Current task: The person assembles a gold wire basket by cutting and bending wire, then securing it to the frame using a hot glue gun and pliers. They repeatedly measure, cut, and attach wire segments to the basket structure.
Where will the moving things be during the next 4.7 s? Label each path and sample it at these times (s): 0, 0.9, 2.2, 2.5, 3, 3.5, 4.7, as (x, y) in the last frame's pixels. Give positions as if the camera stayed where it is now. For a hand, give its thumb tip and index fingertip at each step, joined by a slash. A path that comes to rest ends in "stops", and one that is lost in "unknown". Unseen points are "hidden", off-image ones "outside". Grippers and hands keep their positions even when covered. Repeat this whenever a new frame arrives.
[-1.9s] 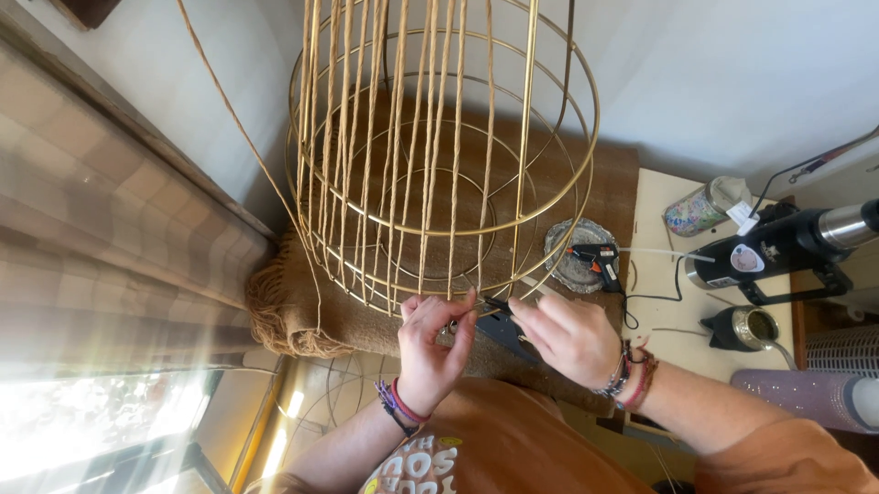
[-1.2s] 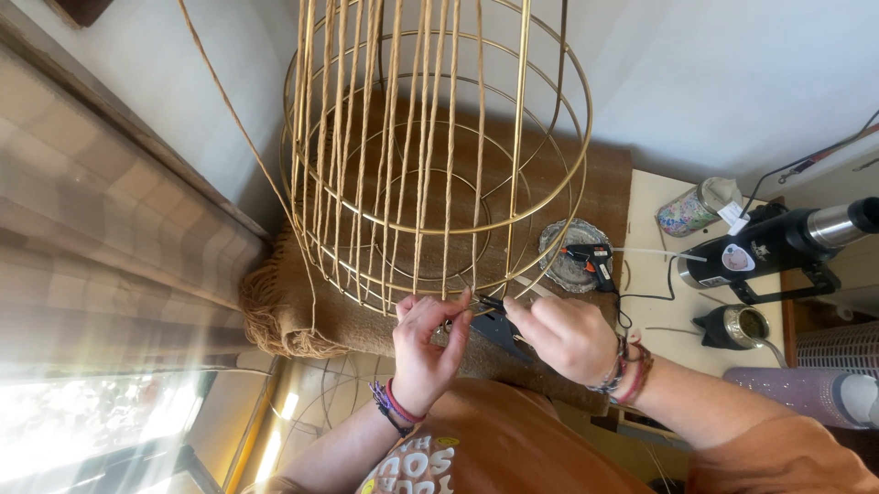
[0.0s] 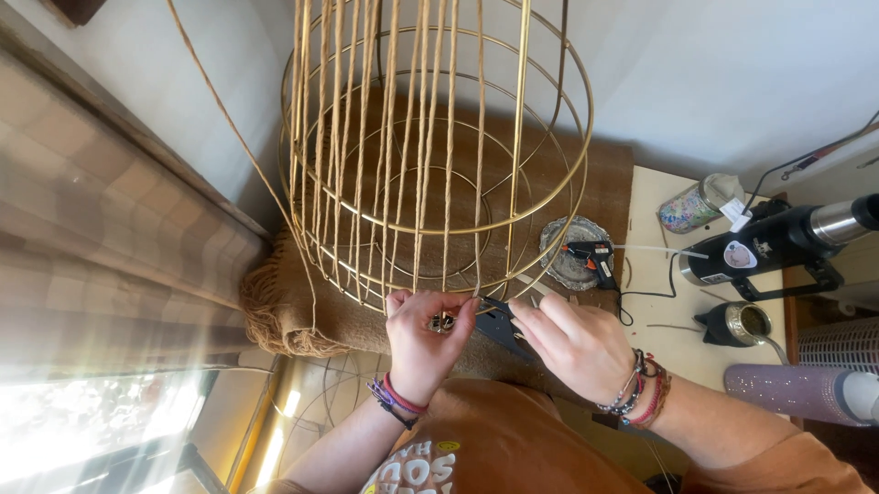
small black snips: (496, 306) (521, 311) hidden hidden hidden hidden hidden
dark grey stapler: (500, 332) (500, 332) (521, 336) (523, 323) (499, 322) stops
left hand: (477, 300)/(471, 305) (499, 305)/(496, 320) (456, 307)/(456, 316) (451, 310)/(452, 317) (451, 316)/(451, 318) (452, 318)/(453, 322) (456, 319)/(455, 323)
right hand: (520, 318)/(515, 309) (540, 334)/(540, 317) (541, 357)/(533, 336) (512, 338)/(510, 303) (487, 341)/(489, 304) (491, 337)/(490, 302) (497, 327)/(499, 316)

